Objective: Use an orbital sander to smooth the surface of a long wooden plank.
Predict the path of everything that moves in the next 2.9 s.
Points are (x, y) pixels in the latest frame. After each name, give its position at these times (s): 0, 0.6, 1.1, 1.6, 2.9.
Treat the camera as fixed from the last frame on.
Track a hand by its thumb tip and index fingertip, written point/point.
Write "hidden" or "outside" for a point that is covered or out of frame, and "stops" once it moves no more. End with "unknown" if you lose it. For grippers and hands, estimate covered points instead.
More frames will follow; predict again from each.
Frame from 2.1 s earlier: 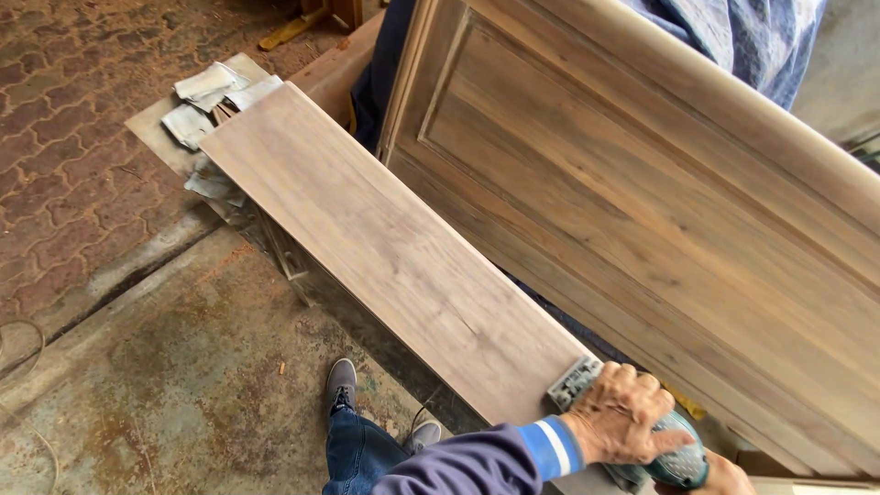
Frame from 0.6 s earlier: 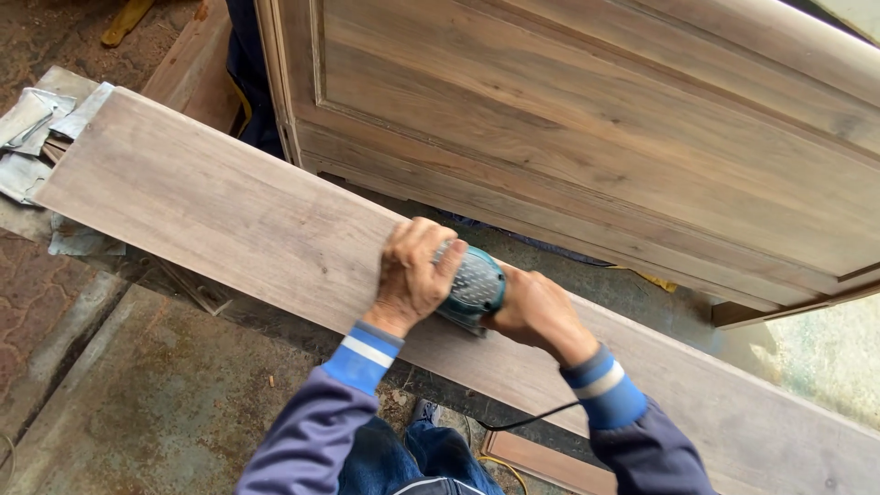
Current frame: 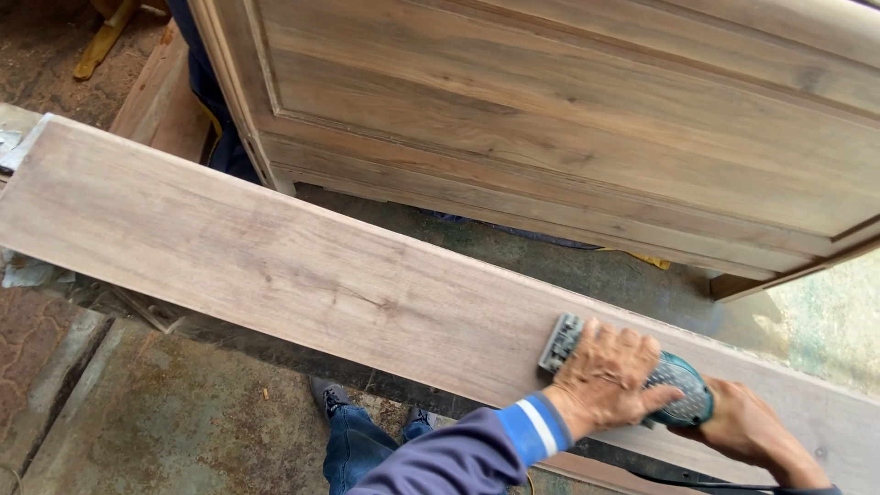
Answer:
teal orbital sander: (646, 381) (627, 398) (470, 364) (514, 407) (711, 458)
left hand: (678, 400)/(646, 346) (650, 422)/(624, 362) (454, 370)/(447, 330) (498, 420)/(488, 369) outside/(722, 435)
right hand: (667, 422)/(677, 402) (668, 437)/(655, 395) (517, 396)/(509, 365) (559, 440)/(543, 406) outside/(725, 452)

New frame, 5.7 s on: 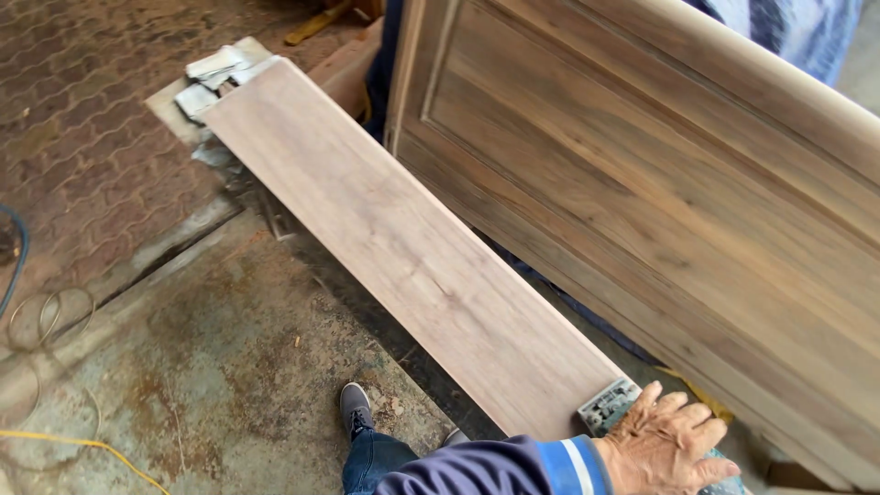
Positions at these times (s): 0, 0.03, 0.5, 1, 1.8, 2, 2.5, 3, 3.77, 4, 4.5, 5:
teal orbital sander: (660, 447) (656, 442) (558, 345) (475, 270) (342, 129) (318, 102) (280, 68) (305, 89) (448, 310) (476, 352) (391, 244) (310, 140)
left hand: (724, 474)/(694, 438) (720, 467)/(687, 437) (590, 313)/(565, 317) (471, 211)/(460, 225) (341, 66)/(339, 92) (314, 41)/(313, 64) (278, 15)/(273, 34) (305, 32)/(301, 53) (434, 262)/(427, 264) (448, 304)/(445, 298) (378, 167)/(372, 201) (295, 72)/(293, 101)

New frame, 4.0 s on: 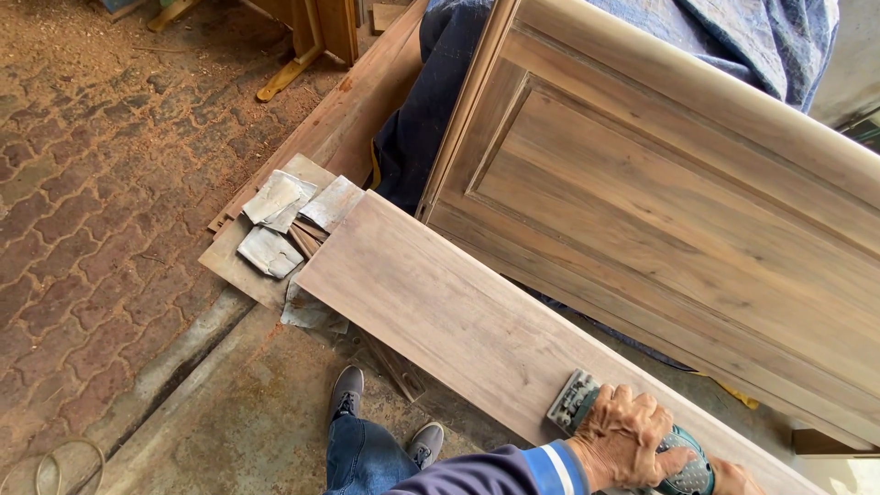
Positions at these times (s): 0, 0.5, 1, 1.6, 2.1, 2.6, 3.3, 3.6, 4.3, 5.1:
teal orbital sander: (649, 450) (575, 383) (461, 289) (376, 236) (445, 305) (607, 436) (607, 423) (521, 362) (361, 251) (451, 331)
left hand: (689, 457)/(644, 428) (593, 339)/(561, 354) (455, 236)/(441, 256) (360, 179)/(355, 200) (434, 250)/(428, 268) (637, 447)/(608, 410) (634, 426)/(604, 399) (524, 333)/(516, 324) (338, 205)/(340, 210) (434, 288)/(435, 294)
right hand: (673, 489)/(676, 456) (590, 421)/(604, 400) (481, 326)/(497, 309) (400, 274)/(420, 250) (457, 344)/(481, 323) (634, 479)/(636, 432) (632, 469)/(640, 434) (537, 400)/(553, 372) (385, 287)/(404, 262) (462, 367)/(477, 330)

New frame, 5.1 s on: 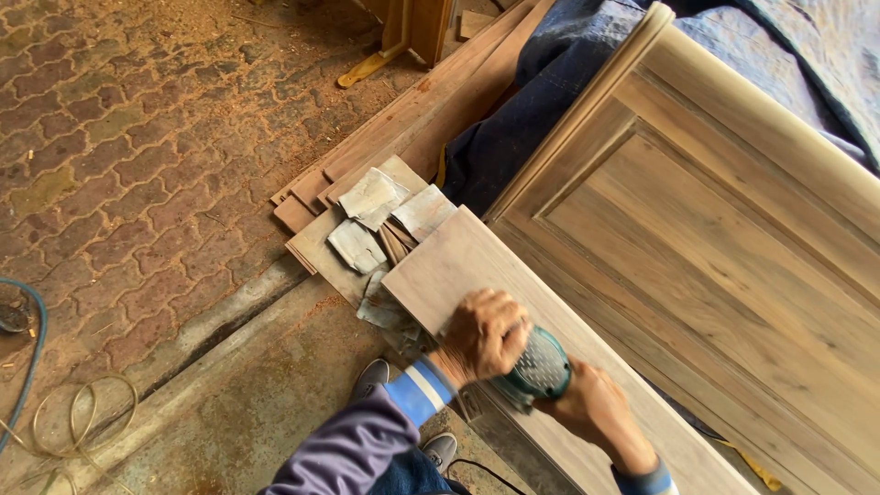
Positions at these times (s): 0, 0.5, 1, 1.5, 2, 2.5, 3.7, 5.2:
teal orbital sander: (525, 364) outside outside (502, 362) (416, 284) (492, 228) (431, 273) (416, 261)
left hand: (523, 321)/(517, 325) outside/(661, 470) outside/(660, 475) (500, 327)/(500, 316) (402, 243)/(408, 235) (478, 180)/(478, 183) (418, 238)/(425, 230) (398, 229)/(408, 223)

